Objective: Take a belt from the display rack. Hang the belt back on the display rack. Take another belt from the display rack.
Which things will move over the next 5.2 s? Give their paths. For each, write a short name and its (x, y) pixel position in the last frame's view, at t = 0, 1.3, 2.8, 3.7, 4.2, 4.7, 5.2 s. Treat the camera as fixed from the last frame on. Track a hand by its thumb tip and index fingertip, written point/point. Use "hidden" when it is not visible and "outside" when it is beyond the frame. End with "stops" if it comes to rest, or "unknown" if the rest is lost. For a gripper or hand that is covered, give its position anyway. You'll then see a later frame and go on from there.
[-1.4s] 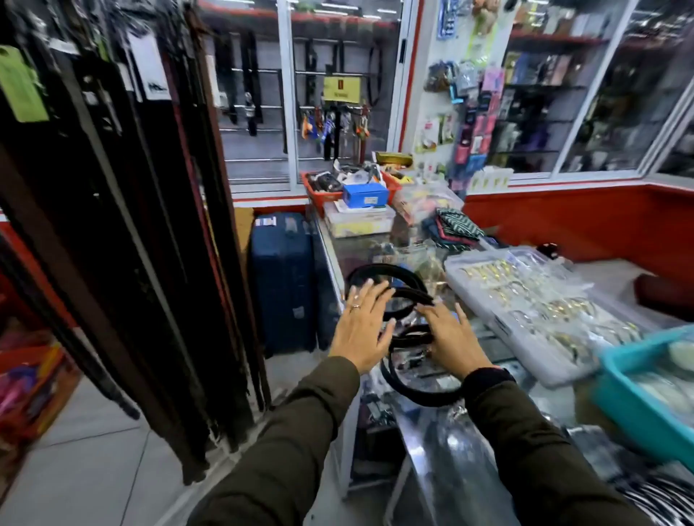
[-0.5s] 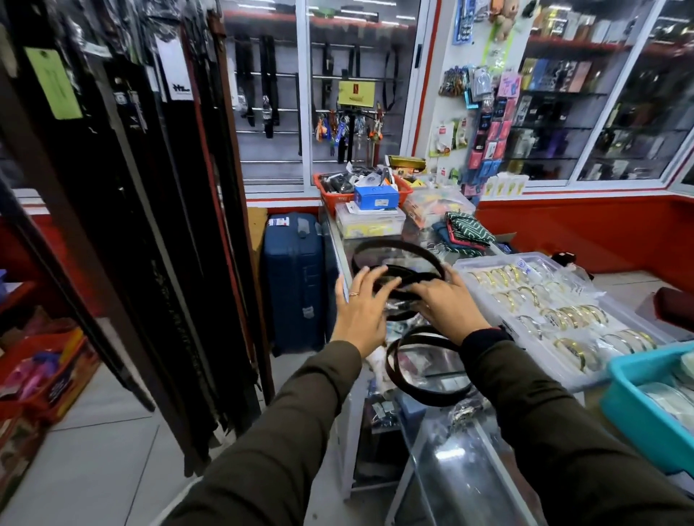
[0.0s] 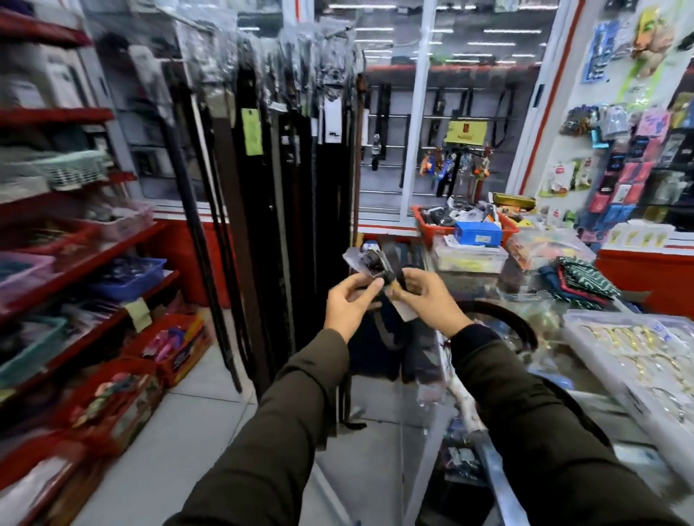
dark leather belt with yellow tag: (385, 284) (208, 225) hidden (228, 259) stops
dark leather belt with yellow tag: (575, 410) hidden (545, 419) (441, 392) (343, 373) (267, 321) (219, 254)
left hand: (377, 284)/(374, 279) (154, 40)/(159, 48) (503, 404)/(504, 376) (415, 369)/(406, 356) (326, 324)/(325, 321) (226, 204)/(226, 194) (146, 38)/(155, 45)
right hand: (383, 291)/(384, 284) (174, 52)/(179, 58) (520, 435)/(519, 405) (427, 409)/(427, 393) (331, 354)/(344, 327) (241, 212)/(246, 195) (163, 53)/(183, 53)

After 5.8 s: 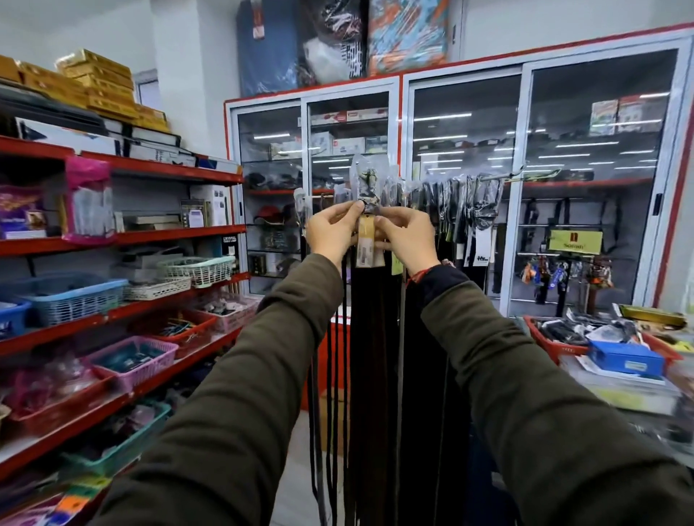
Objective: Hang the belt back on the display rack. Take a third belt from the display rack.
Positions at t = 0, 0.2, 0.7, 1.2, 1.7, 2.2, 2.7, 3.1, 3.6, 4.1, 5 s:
dark leather belt with yellow tag: (365, 363) (364, 370) (439, 309) stops
black leather belt with yellow tag: outside outside outside outside (693, 525) (609, 483) (532, 448) (504, 389) (535, 337) (510, 330) (510, 330)
left hand: (361, 207)/(357, 207) (366, 231)/(352, 212) (489, 372)/(489, 337) outside/(685, 483) outside (566, 443)/(545, 422) (531, 371)/(515, 360) (507, 267)/(497, 263) (524, 191)/(511, 195) (500, 210)/(472, 174) (370, 220)/(358, 183)
right hand: (379, 221)/(380, 216) (401, 242)/(395, 233) (521, 369)/(515, 348) outside outside (619, 487)/(611, 476) (557, 396)/(554, 388) (525, 279)/(527, 268) (540, 206)/(535, 204) (536, 218)/(553, 184) (410, 234)/(411, 197)

